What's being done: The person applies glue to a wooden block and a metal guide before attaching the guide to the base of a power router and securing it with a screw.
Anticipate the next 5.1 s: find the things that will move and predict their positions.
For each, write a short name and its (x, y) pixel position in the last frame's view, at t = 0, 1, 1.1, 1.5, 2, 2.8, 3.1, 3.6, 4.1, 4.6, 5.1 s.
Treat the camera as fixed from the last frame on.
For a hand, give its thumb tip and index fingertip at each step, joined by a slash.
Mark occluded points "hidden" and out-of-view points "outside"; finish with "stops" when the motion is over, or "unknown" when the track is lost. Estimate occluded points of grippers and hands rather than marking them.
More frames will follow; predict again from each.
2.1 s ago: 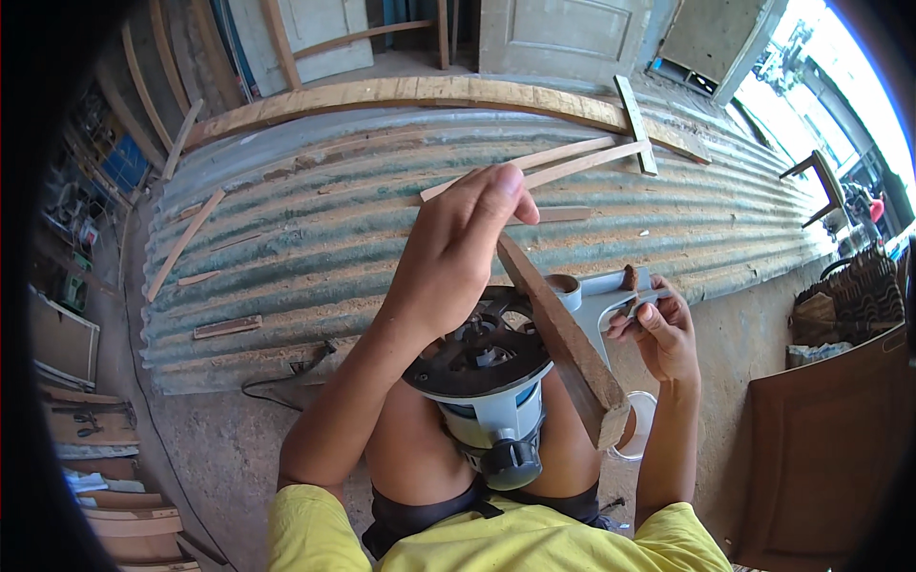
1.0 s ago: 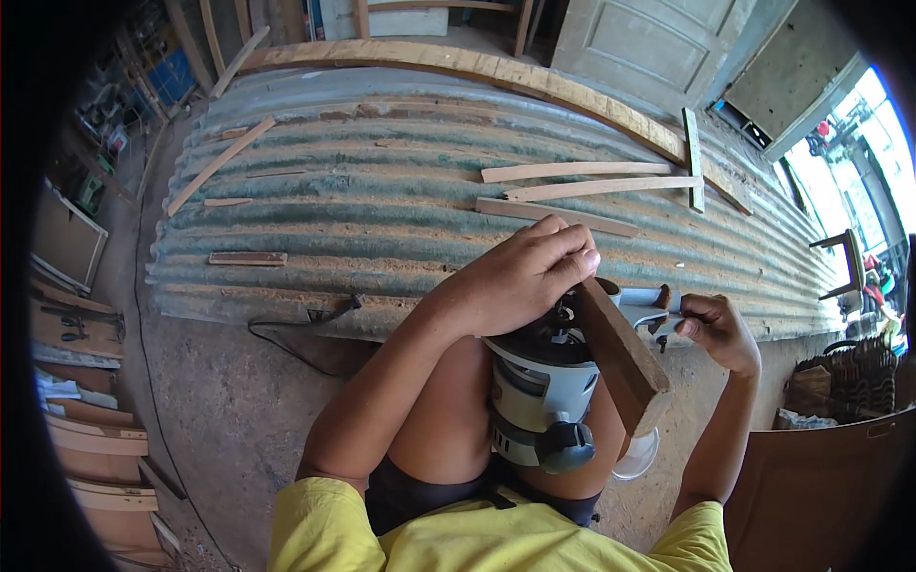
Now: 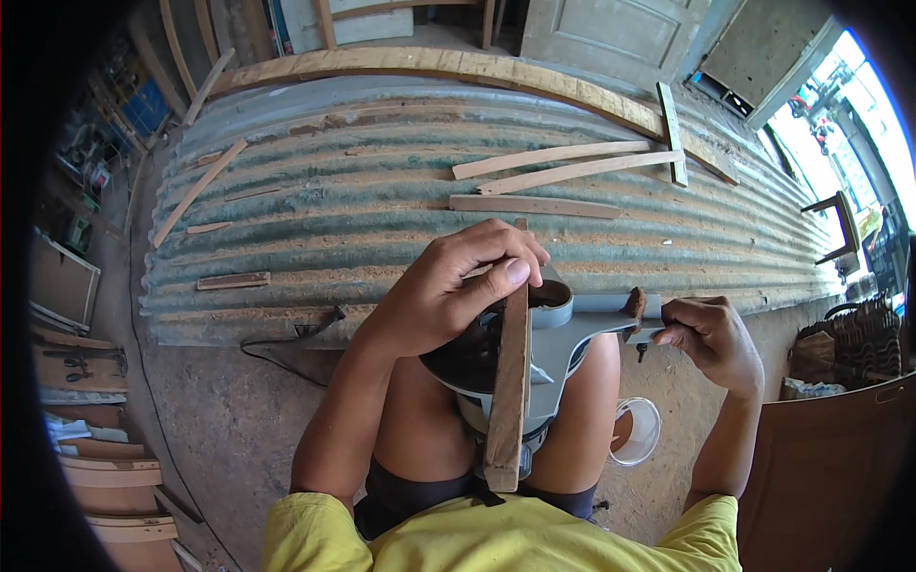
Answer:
left hand: (522, 269)/(528, 284) (509, 253)/(520, 279) (499, 257)/(514, 279) (510, 289)/(535, 257) (511, 291)/(542, 257) (531, 256)/(555, 269) (535, 254)/(555, 269) (528, 253)/(547, 272) (521, 256)/(548, 264) (524, 262)/(552, 265) (509, 267)/(544, 262)
right hand: (652, 338)/(662, 324) (641, 310)/(656, 290) (638, 306)/(654, 282) (660, 304)/(680, 281) (652, 302)/(666, 282) (662, 299)/(674, 305) (652, 299)/(665, 304) (650, 299)/(662, 300) (644, 300)/(651, 300) (642, 307)/(654, 304) (650, 308)/(636, 315)

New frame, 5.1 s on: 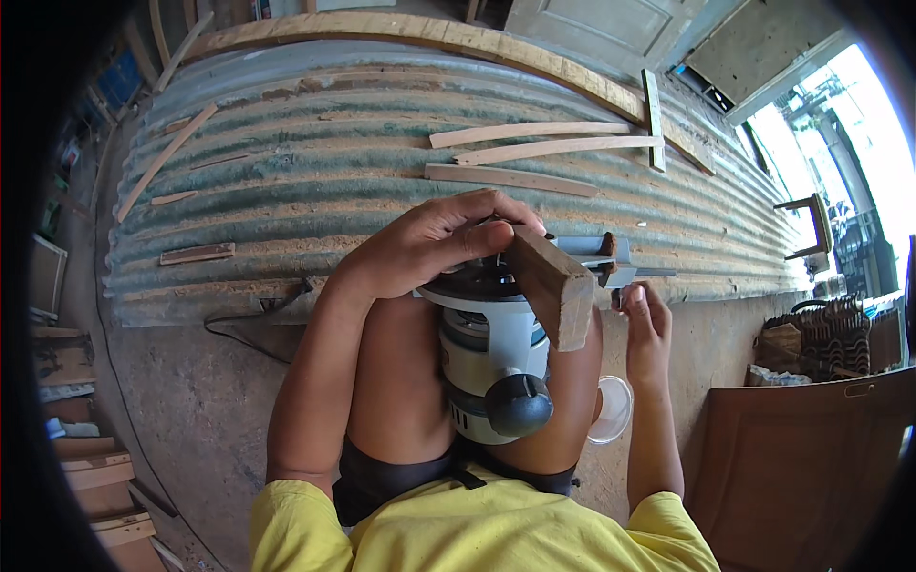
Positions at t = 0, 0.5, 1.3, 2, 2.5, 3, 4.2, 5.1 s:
grey power router with wooden fence guide: (495, 332) (510, 338) (500, 334) (511, 332) (509, 328) (511, 326) (510, 331) (515, 334)
left hand: (506, 233)/(538, 230) (532, 236)/(550, 234) (501, 237)/(514, 204) (472, 260)/(515, 219) (483, 284)/(523, 229) (486, 277)/(514, 244) (505, 228)/(531, 219) (522, 235)/(544, 234)
right hand: (636, 285)/(620, 292) (625, 300)/(622, 305) (649, 292)/(638, 278) (647, 292)/(640, 277) (640, 290)/(640, 282) (636, 290)/(639, 289) (645, 283)/(649, 290) (645, 293)/(642, 284)

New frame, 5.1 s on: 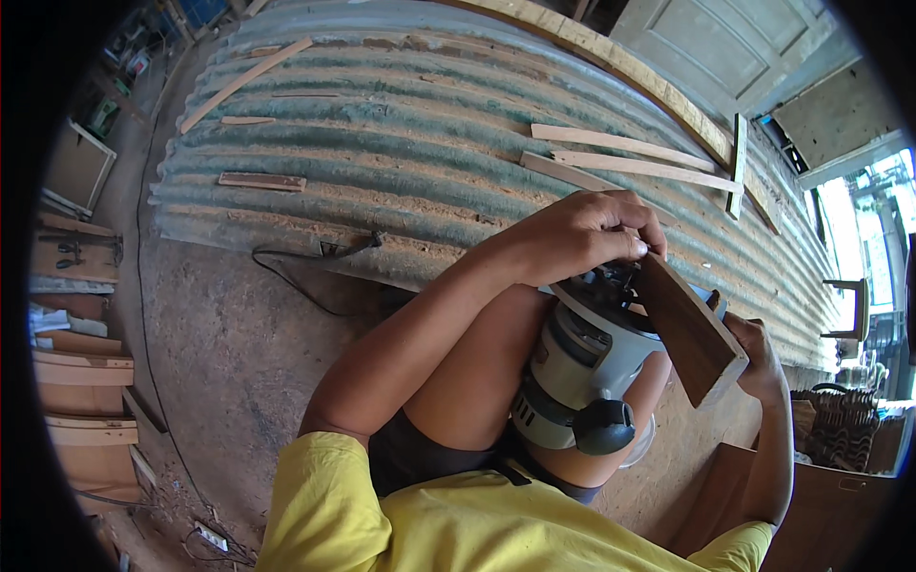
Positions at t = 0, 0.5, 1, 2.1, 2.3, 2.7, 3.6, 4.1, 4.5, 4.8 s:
left hand: (638, 252)/(654, 257) (633, 255)/(635, 244) (631, 275)/(623, 264) (629, 261)/(621, 253) (631, 261)/(625, 254) (632, 252)/(623, 252) (628, 233)/(629, 223) (605, 244)/(621, 222) (609, 284)/(640, 263) (621, 269)/(636, 262)
right hand: (715, 335)/(710, 327) (724, 337)/(733, 345) (732, 338)/(728, 340) (733, 340)/(738, 351) (736, 336)/(735, 349) (735, 336)/(730, 339) (724, 344)/(724, 344) (714, 338)/(713, 331) stops

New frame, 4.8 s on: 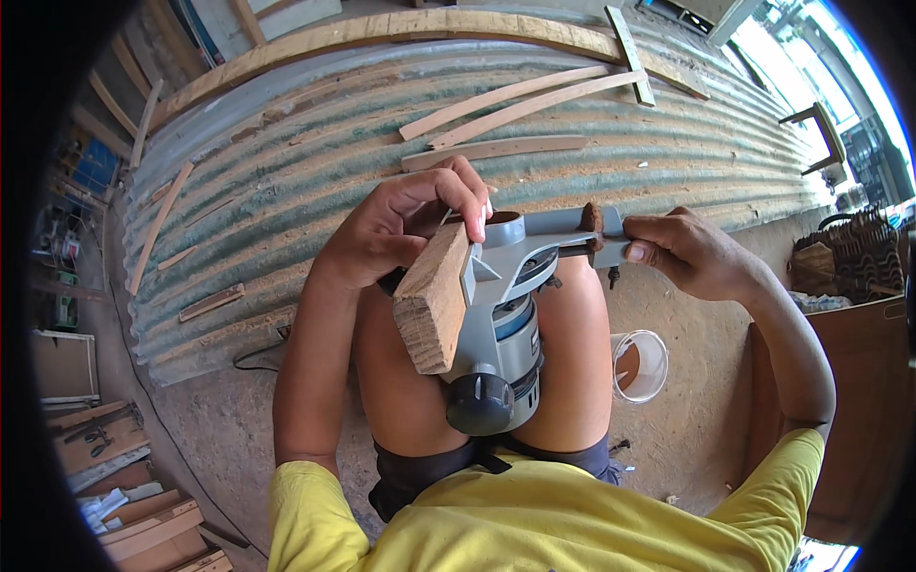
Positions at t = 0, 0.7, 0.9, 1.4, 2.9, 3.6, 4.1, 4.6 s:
grey power router with wooden fence guide: (490, 315) (489, 319) (489, 316) (498, 314) (523, 313) (518, 321) (512, 317) (510, 310)
left hand: (417, 264)/(472, 231) (424, 229)/(468, 212) (436, 218)/(456, 200) (424, 252)/(443, 221) (456, 326)/(460, 278) (501, 326)/(457, 254) (505, 324)/(463, 248) (506, 321)/(469, 244)
right hand: (626, 253)/(635, 247) (620, 255)/(634, 250) (627, 260)/(643, 254) (634, 255)/(649, 242) (649, 272)/(675, 267) (634, 266)/(645, 247) (633, 272)/(640, 253) (630, 272)/(642, 260)

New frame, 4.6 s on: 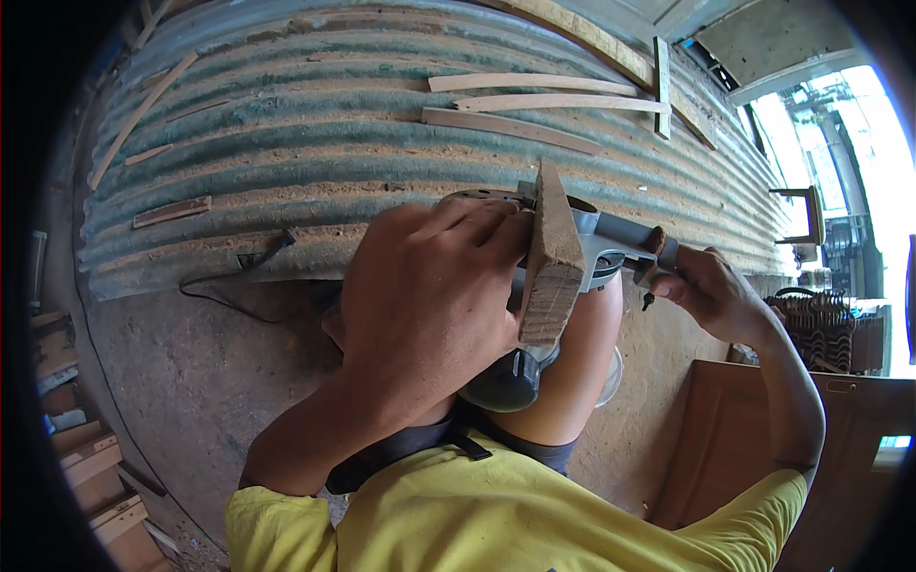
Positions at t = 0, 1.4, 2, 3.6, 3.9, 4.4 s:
grey power router with wooden fence guide: (541, 293) (533, 293) (528, 300) (500, 297) (368, 264) (374, 248)
left hand: (551, 303)/(541, 215) (496, 200)/(518, 199) (555, 226)/(550, 207) (439, 182)/(451, 170) (261, 183)/(274, 165) (291, 161)/(303, 145)
right hand: (655, 287)/(660, 278) (676, 281)/(668, 274) (657, 299)/(664, 279) (628, 260)/(665, 238) (619, 387)/(620, 393) (534, 453)/(545, 460)

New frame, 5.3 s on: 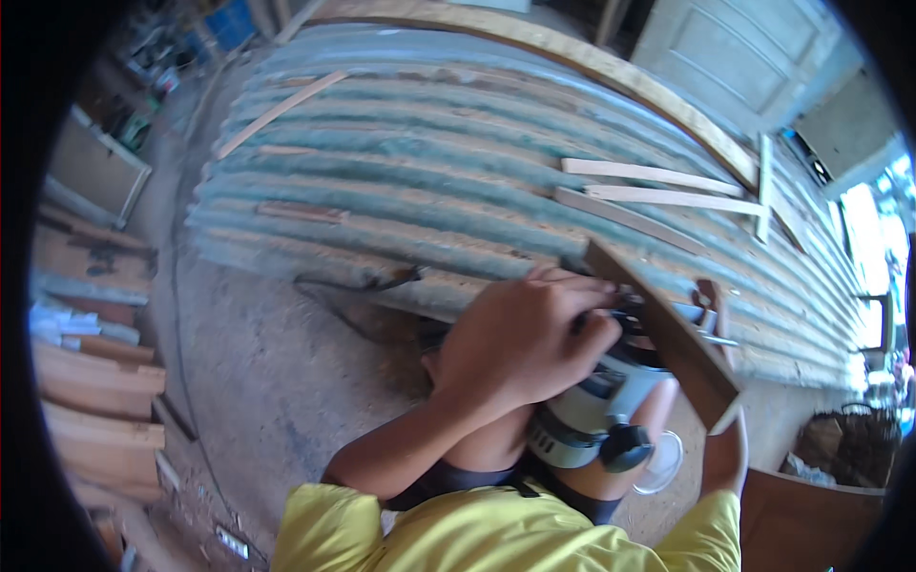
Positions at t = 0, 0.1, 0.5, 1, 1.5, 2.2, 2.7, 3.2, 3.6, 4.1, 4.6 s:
grey power router with wooden fence guide: (608, 383) (580, 369) (581, 357) (586, 354) (589, 377) stops
curved wooden strip: (631, 219) (631, 219) (613, 219) (733, 310) (790, 359) (651, 403) (659, 400) (676, 395) stops
left hand: (598, 314)/(601, 295) (557, 312)/(566, 290) (565, 300)/(560, 286) (563, 323)/(601, 284) (566, 326)/(623, 297) (548, 321)/(604, 289) (562, 322)/(610, 294) stops
right hand: (690, 293)/(693, 280) (658, 258)/(664, 238) (636, 231)/(643, 215) (733, 388)/(751, 382) (760, 508)/(802, 468) (666, 500)/(675, 472) (685, 489)/(687, 462) (715, 481)/(710, 453) (714, 486)/(709, 460) (720, 483)/(715, 458) (717, 482)/(712, 452)

